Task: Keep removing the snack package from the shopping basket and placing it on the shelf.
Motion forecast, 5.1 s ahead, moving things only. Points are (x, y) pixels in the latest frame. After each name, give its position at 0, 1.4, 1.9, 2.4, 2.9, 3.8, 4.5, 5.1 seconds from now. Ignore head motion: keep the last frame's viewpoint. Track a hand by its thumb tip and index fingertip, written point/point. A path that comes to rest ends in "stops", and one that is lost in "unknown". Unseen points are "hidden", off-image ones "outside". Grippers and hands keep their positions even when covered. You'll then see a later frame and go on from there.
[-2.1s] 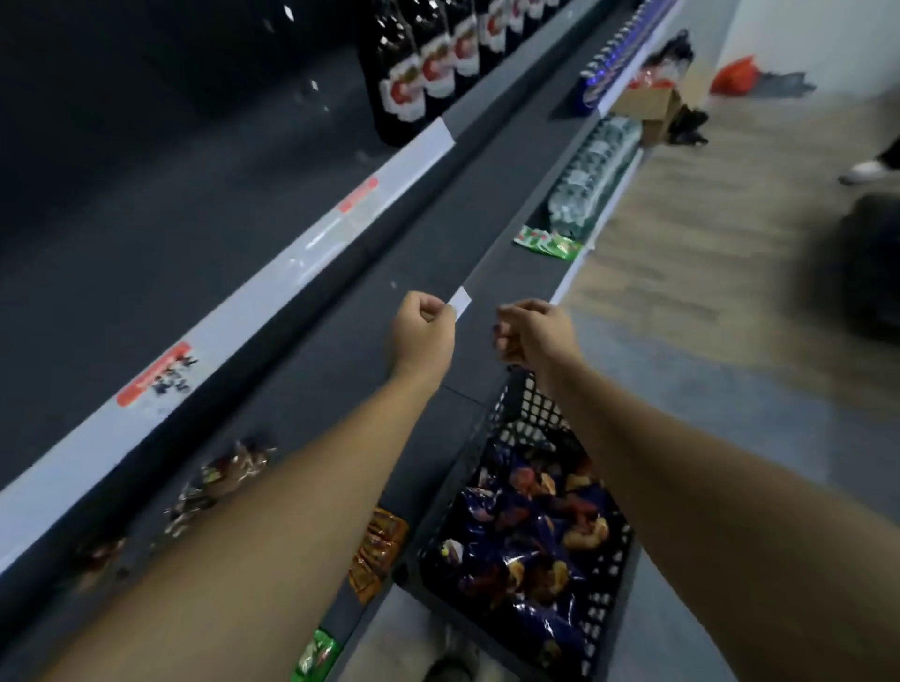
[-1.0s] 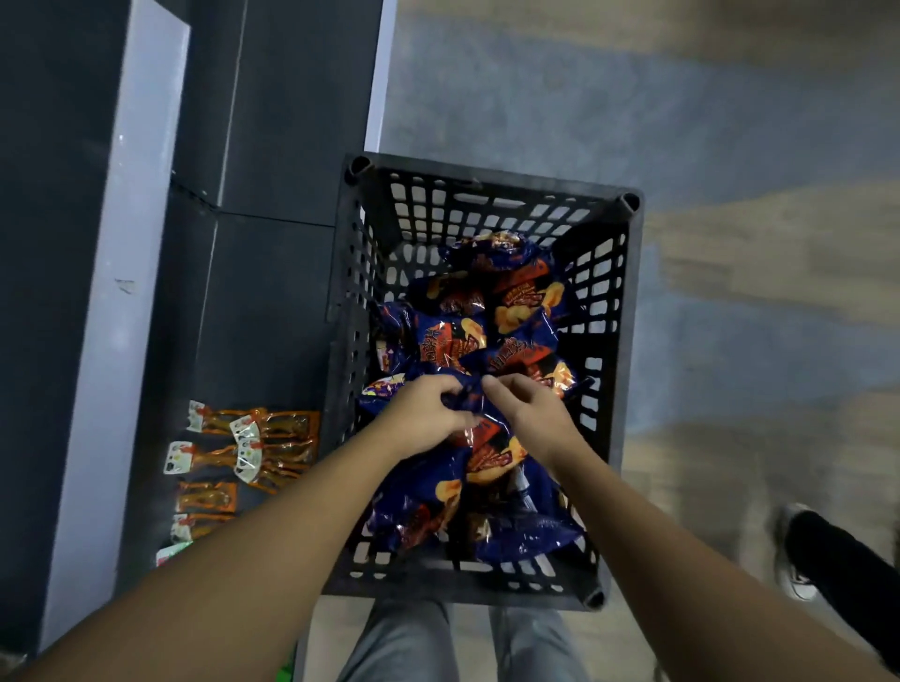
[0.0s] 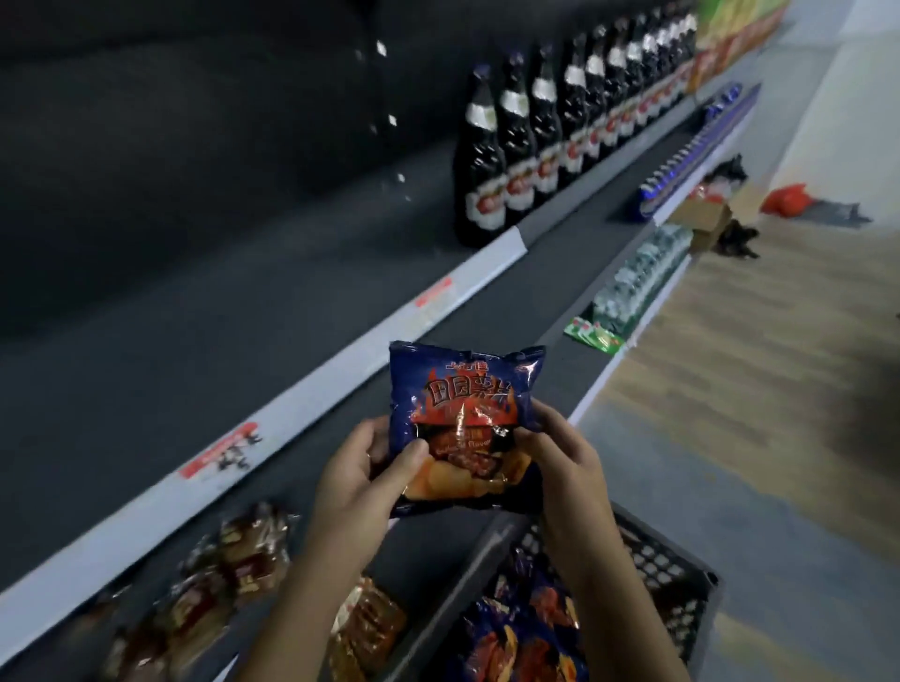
blue chip bag: (464, 426) outside outside outside stops
blue chip bag: (502, 669) (502, 669) (502, 669) (502, 669) (502, 669) (505, 672) (576, 510) (508, 331)
left hand: (433, 442)/(425, 426) outside outside outside (515, 476)/(516, 484) (501, 655)/(498, 627) (575, 491)/(565, 459) (506, 346)/(463, 326)
right hand: (513, 435)/(504, 400) outside outside outside (560, 483)/(553, 484) (541, 619)/(536, 614) (596, 503)/(607, 491) (547, 336)/(555, 335)

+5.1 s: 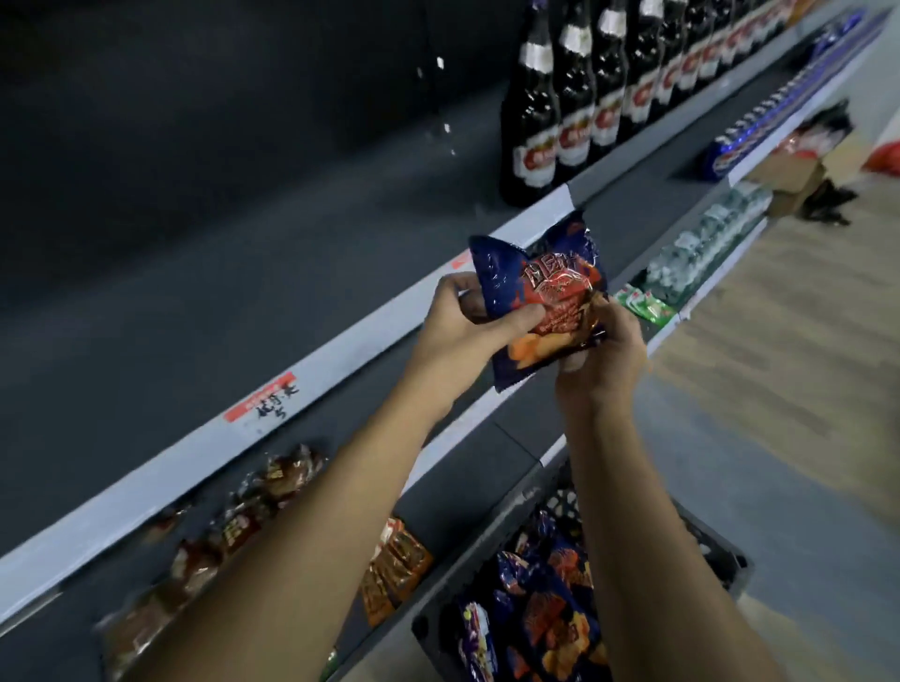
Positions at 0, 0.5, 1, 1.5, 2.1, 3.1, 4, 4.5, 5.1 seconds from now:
blue chip bag: (541, 298) (57, 281) outside outside outside hidden hidden hidden hidden
blue chip bag: (555, 626) (555, 626) (555, 626) (555, 626) (555, 626) (555, 626) (559, 627) (557, 629) (607, 512)
left hand: (539, 314)/(496, 290) (32, 309)/outside outside outside outside (565, 325)/(564, 331) (556, 580)/(545, 574) (539, 595)/(541, 583) (608, 471)/(593, 447)
right hand: (586, 304)/(595, 304) (137, 274)/(141, 258) outside/(0, 343) outside outside (617, 312)/(619, 314) (591, 569)/(590, 570) (578, 577)/(579, 575) (650, 500)/(644, 497)

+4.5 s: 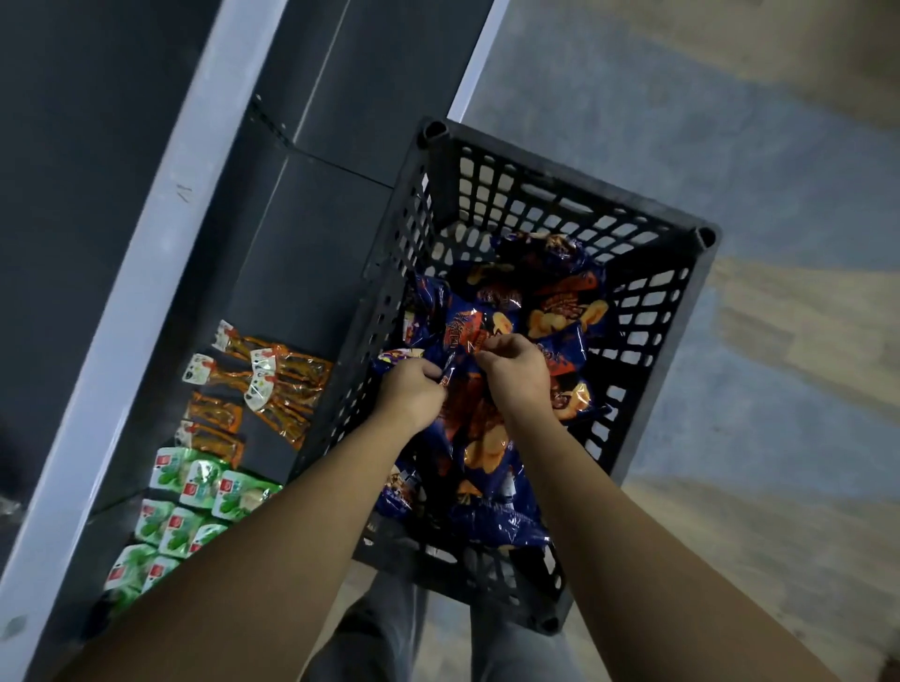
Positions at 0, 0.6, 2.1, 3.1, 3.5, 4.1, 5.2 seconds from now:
blue chip bag: (471, 419) (476, 287) hidden hidden hidden hidden hidden
left hand: (438, 392)/(438, 373) (456, 187)/(407, 136) unknown
right hand: (481, 351)/(481, 348) (565, 213)/(551, 210) unknown

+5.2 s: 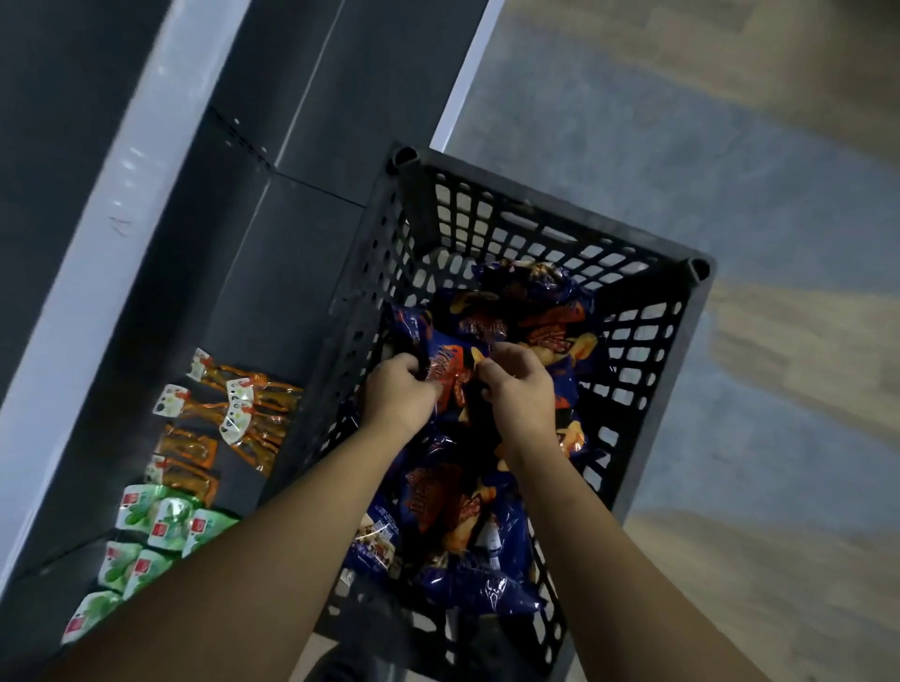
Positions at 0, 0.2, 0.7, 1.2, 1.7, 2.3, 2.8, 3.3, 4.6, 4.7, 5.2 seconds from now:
blue chip bag: (453, 373) (448, 345) hidden hidden hidden hidden hidden hidden hidden hidden hidden
blue chip bag: (562, 422) (562, 422) (562, 422) (562, 422) (562, 422) (562, 422) (562, 422) (562, 422) (562, 422) (512, 425) (504, 401)
left hand: (441, 384)/(432, 377) (432, 349)/(431, 334) (125, 9)/outside unknown
right hand: (484, 358)/(491, 346) (480, 329)/(492, 303) outside unknown

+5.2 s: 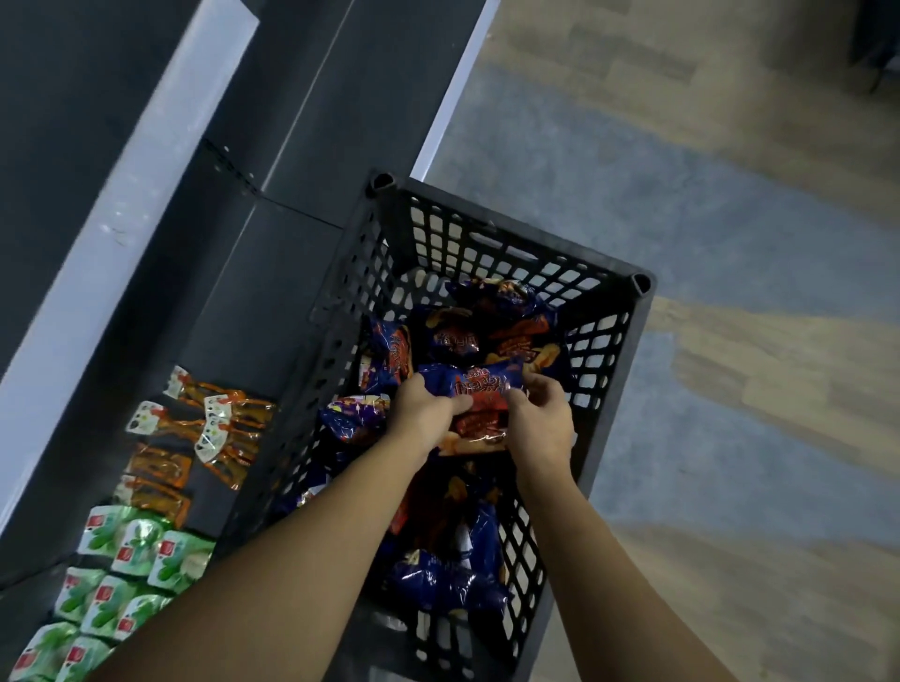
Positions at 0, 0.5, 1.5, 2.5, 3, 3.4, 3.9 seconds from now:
blue chip bag: (474, 405) (363, 255) hidden hidden hidden hidden hidden
left hand: (471, 397)/(451, 387) (311, 223)/(310, 214) unknown
right hand: (513, 384)/(522, 372) (428, 227)/(439, 218) unknown

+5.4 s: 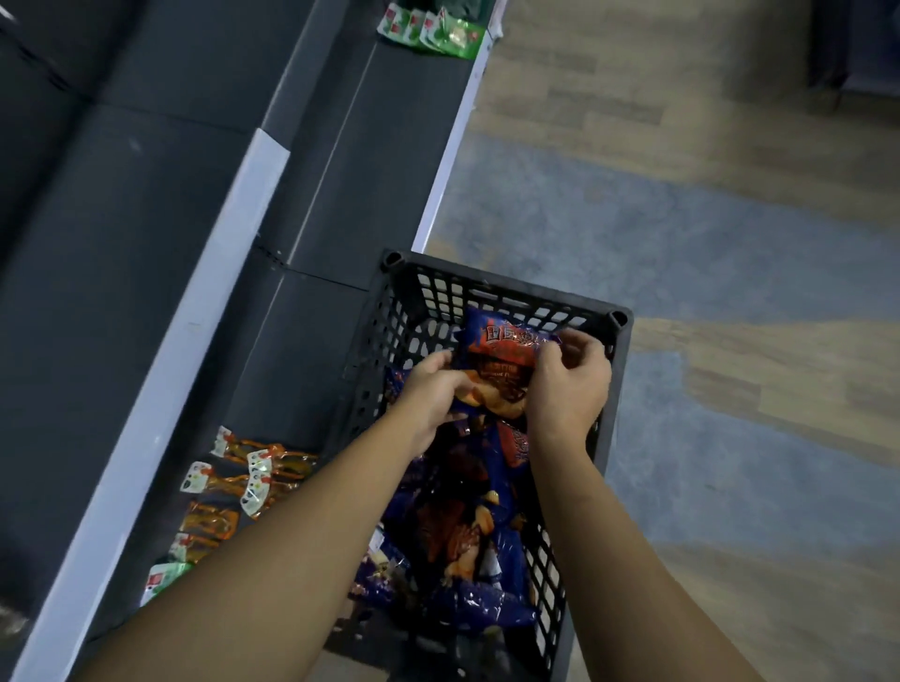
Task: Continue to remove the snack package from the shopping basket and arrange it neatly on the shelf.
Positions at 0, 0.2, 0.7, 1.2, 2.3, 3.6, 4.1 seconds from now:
blue chip bag: (503, 363) (464, 331) hidden hidden hidden hidden hidden
left hand: (470, 387)/(464, 356) (420, 363)/(430, 337) unknown
right hand: (548, 340)/(560, 327) (515, 314)/(527, 304) outside unknown

